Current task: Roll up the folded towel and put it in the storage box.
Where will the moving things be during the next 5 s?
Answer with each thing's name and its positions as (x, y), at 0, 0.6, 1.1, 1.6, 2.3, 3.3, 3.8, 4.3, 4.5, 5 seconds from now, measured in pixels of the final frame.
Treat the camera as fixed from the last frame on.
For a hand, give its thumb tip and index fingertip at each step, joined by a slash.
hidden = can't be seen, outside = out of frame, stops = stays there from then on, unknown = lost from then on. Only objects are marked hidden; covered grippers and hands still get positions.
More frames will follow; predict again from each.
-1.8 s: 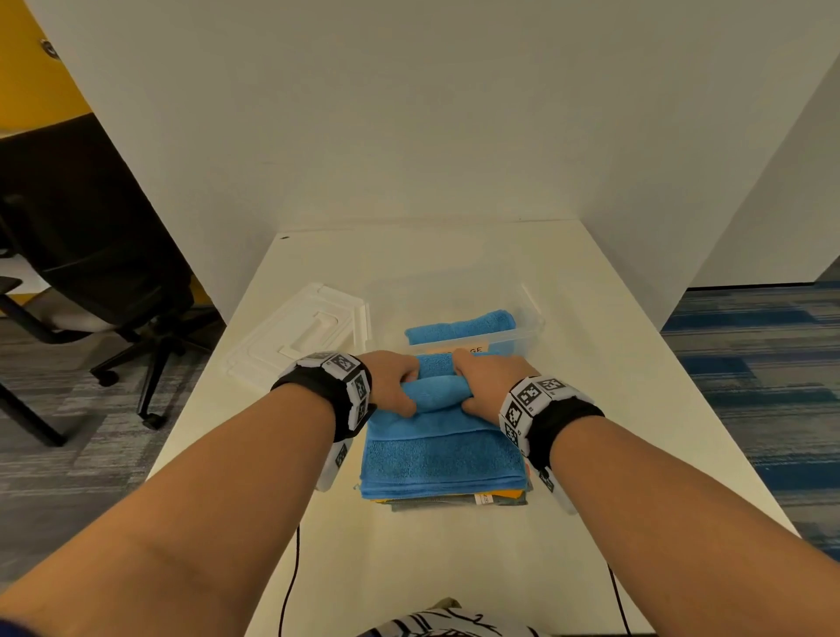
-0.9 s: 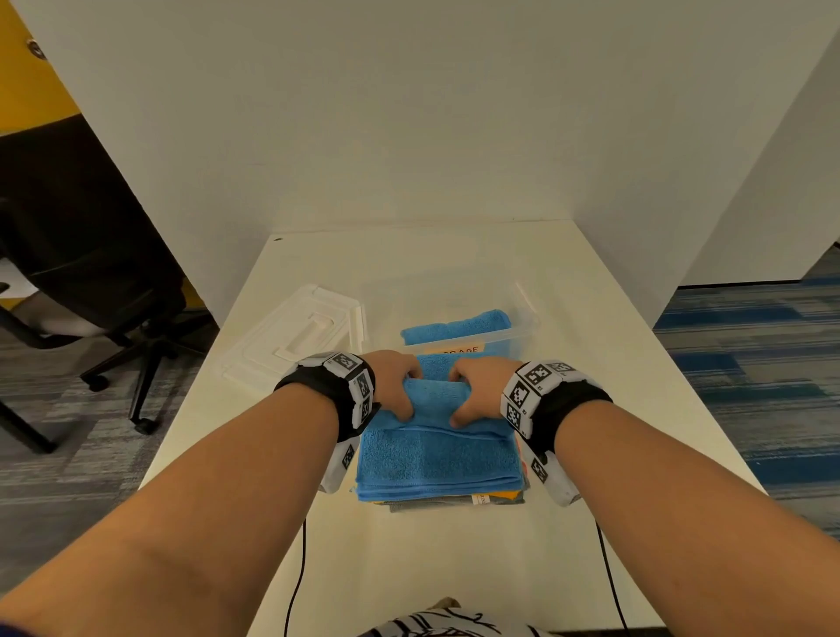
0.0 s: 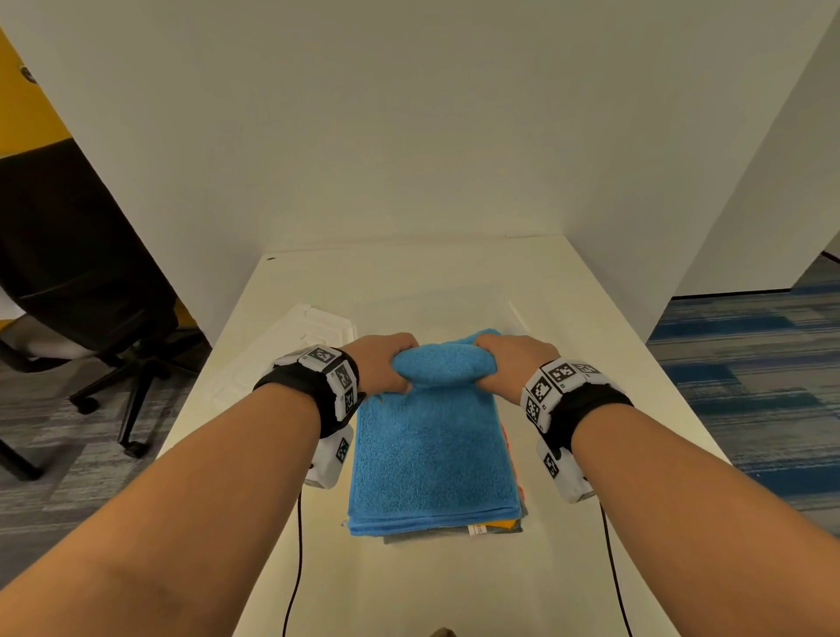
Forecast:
blue towel: (444, 364) (446, 337) (451, 358) (447, 389) (460, 342) (464, 364) (466, 362) (464, 359) stops
left hand: (410, 382)/(416, 360) (401, 346)/(410, 328) (409, 373)/(413, 359) (404, 404)/(411, 390) (420, 364)/(417, 360) (441, 364)/(433, 351) (442, 364)/(441, 353) (437, 355)/(444, 356) (435, 358)/(438, 361) (429, 338)/(426, 338)
right hand: (477, 373)/(472, 356) (478, 346)/(486, 338) (492, 367)/(492, 359) (496, 403)/(492, 392) (497, 341)/(491, 331) (506, 358)/(499, 368) (507, 352)/(496, 347) (510, 351)/(498, 349) (511, 357)/(497, 358) (498, 337)/(487, 342)

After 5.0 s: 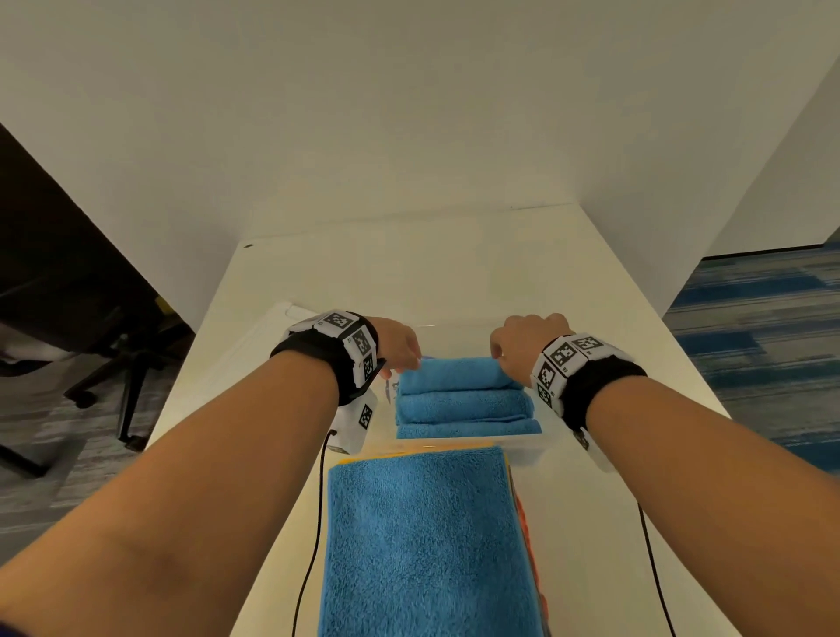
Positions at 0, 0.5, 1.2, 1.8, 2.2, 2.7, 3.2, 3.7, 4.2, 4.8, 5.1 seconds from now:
blue towel: (427, 545) (427, 545) (429, 537) (429, 546) (429, 538) (428, 518) (428, 525) (426, 505) (428, 501) (424, 491) (419, 480)
left hand: (421, 359)/(418, 355) (394, 431)/(383, 426) (384, 489)/(377, 459) (362, 518)/(368, 512) (383, 532)/(379, 483) (369, 510)/(363, 493) (384, 531)/(374, 496) (388, 522)/(388, 487) (398, 521)/(385, 488) (404, 532)/(398, 498) (390, 519)/(392, 479)
right hand: (505, 351)/(492, 355) (441, 427)/(453, 423) (451, 491)/(451, 463) (479, 488)/(455, 497) (448, 517)/(454, 488) (465, 491)/(446, 479) (443, 516)/(441, 500) (438, 511)/(433, 482) (432, 525)/(433, 483) (437, 498)/(433, 476) (429, 516)/(441, 479)

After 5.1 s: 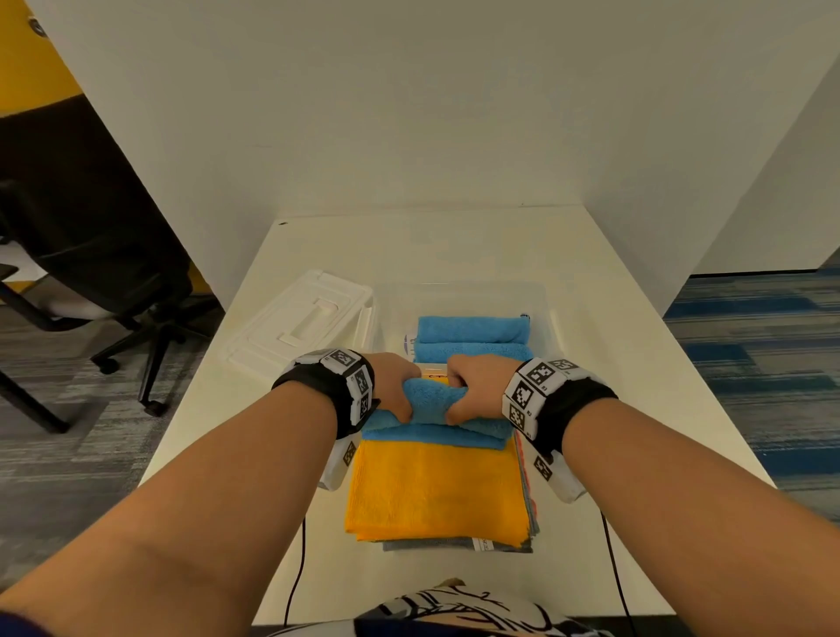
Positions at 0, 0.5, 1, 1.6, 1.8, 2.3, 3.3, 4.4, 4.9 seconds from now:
blue towel: (432, 410) (429, 417) (435, 410) (416, 371) (412, 331) (395, 278) (415, 287) (422, 312) (419, 335)
clear plastic storage box: (465, 332) (465, 332) (465, 332) (465, 332) (465, 332) (465, 332) (476, 320) (488, 322) (488, 322)
left hand: (412, 418)/(413, 394) (424, 430)/(412, 402) (411, 425)/(412, 406) (438, 381)/(425, 368) (428, 337)/(415, 331) (422, 278)/(402, 290) (434, 286)/(420, 289) (433, 297)/(411, 287) (417, 300)/(405, 282)
right hand: (444, 415)/(456, 386) (443, 414)/(441, 400) (447, 437)/(446, 403) (444, 344)/(440, 336) (444, 318)/(424, 273) (401, 322)/(422, 331) (434, 319)/(451, 327) (424, 345)/(441, 340) (421, 366)/(438, 361)

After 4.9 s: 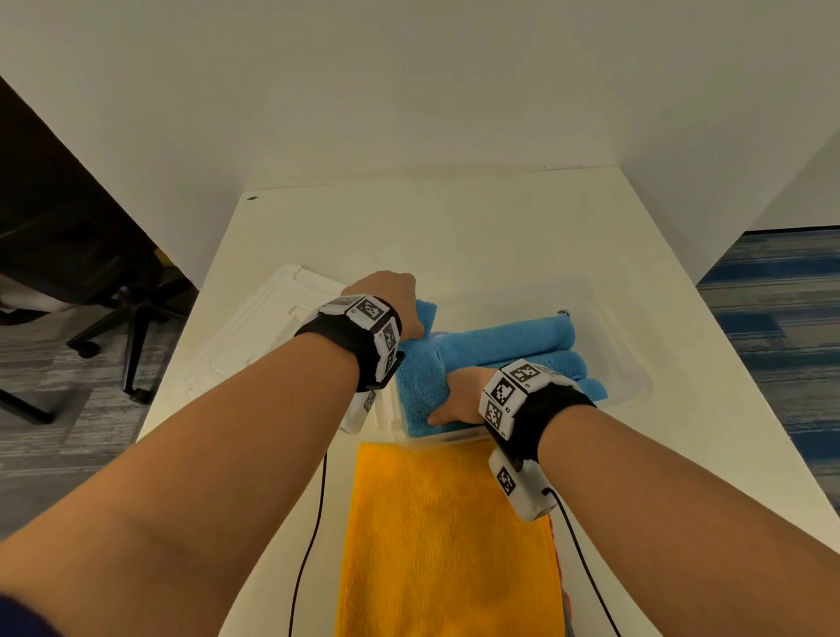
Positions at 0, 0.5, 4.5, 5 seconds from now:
blue towel: (420, 372) (424, 380) (426, 396) (427, 395)
left hand: (417, 325)/(401, 301) (419, 342)/(400, 304) unknown
right hand: (424, 418)/(445, 400) (445, 407)/(458, 400) (444, 417)/(457, 416) (444, 419)/(457, 416)

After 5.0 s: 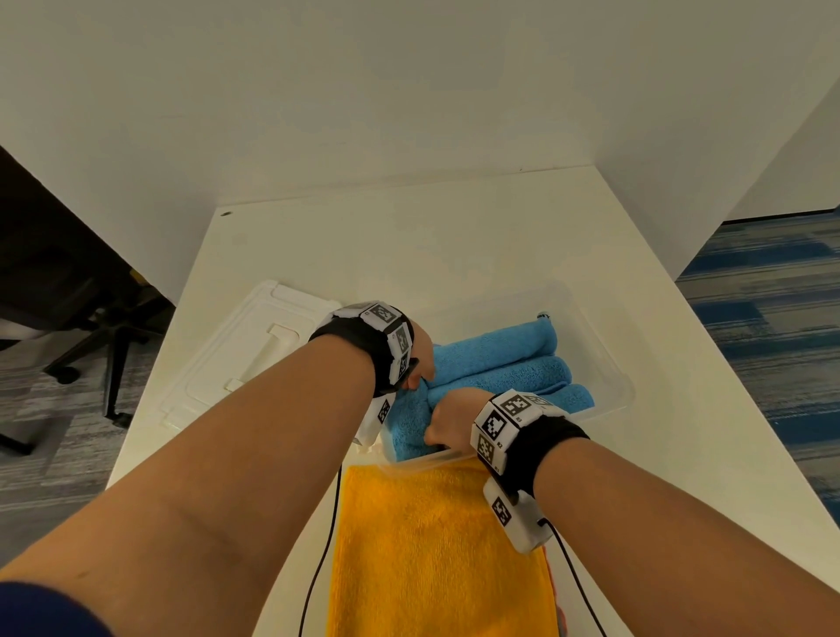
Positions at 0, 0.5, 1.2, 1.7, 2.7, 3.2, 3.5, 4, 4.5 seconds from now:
blue towel: (409, 411) (408, 408) (403, 361) stops
yellow towel: (440, 554) (440, 554) (440, 554) (439, 549) (438, 562) (436, 551) (432, 537) (432, 556) (432, 522)
right hand: (428, 435)/(441, 432) (435, 415)/(453, 424) (463, 426)/(480, 440) (471, 478)/(477, 452) (478, 550)/(474, 541) (474, 542)/(461, 510) (487, 534)/(469, 547) (451, 568)/(468, 548) (452, 560)/(456, 526)

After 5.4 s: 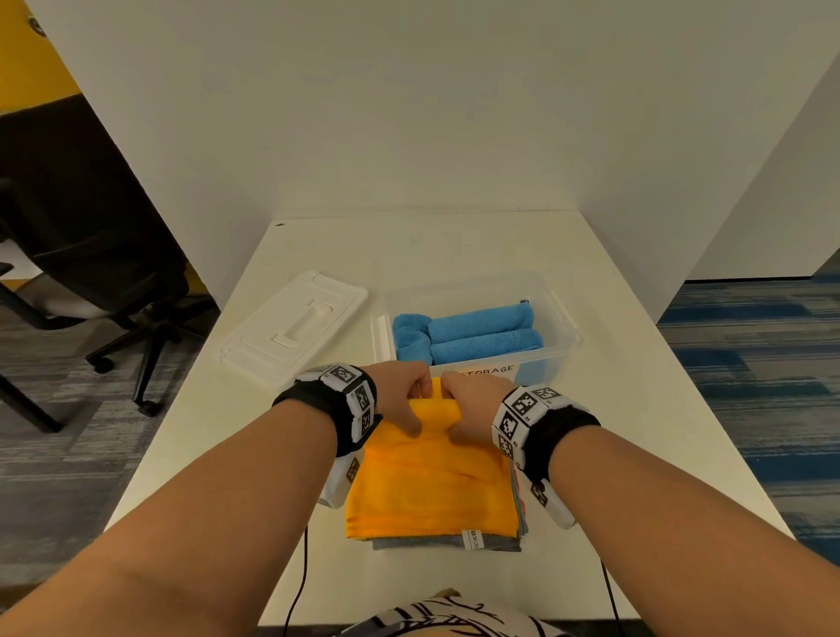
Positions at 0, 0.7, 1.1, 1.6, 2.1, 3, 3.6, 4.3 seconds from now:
yellow towel: (434, 419) (428, 414) (438, 380) (485, 328) (482, 352) (486, 366) (475, 360) (475, 360)
left hand: (422, 428)/(428, 395) (410, 424)/(414, 402) (417, 403)/(419, 376) (443, 345)/(438, 325) (448, 374)/(439, 346) (446, 366)/(446, 360) (447, 339)/(446, 336) (405, 365)/(390, 363)
right hand: (448, 427)/(448, 403) (431, 438)/(436, 401) (465, 390)/(472, 375) unknown

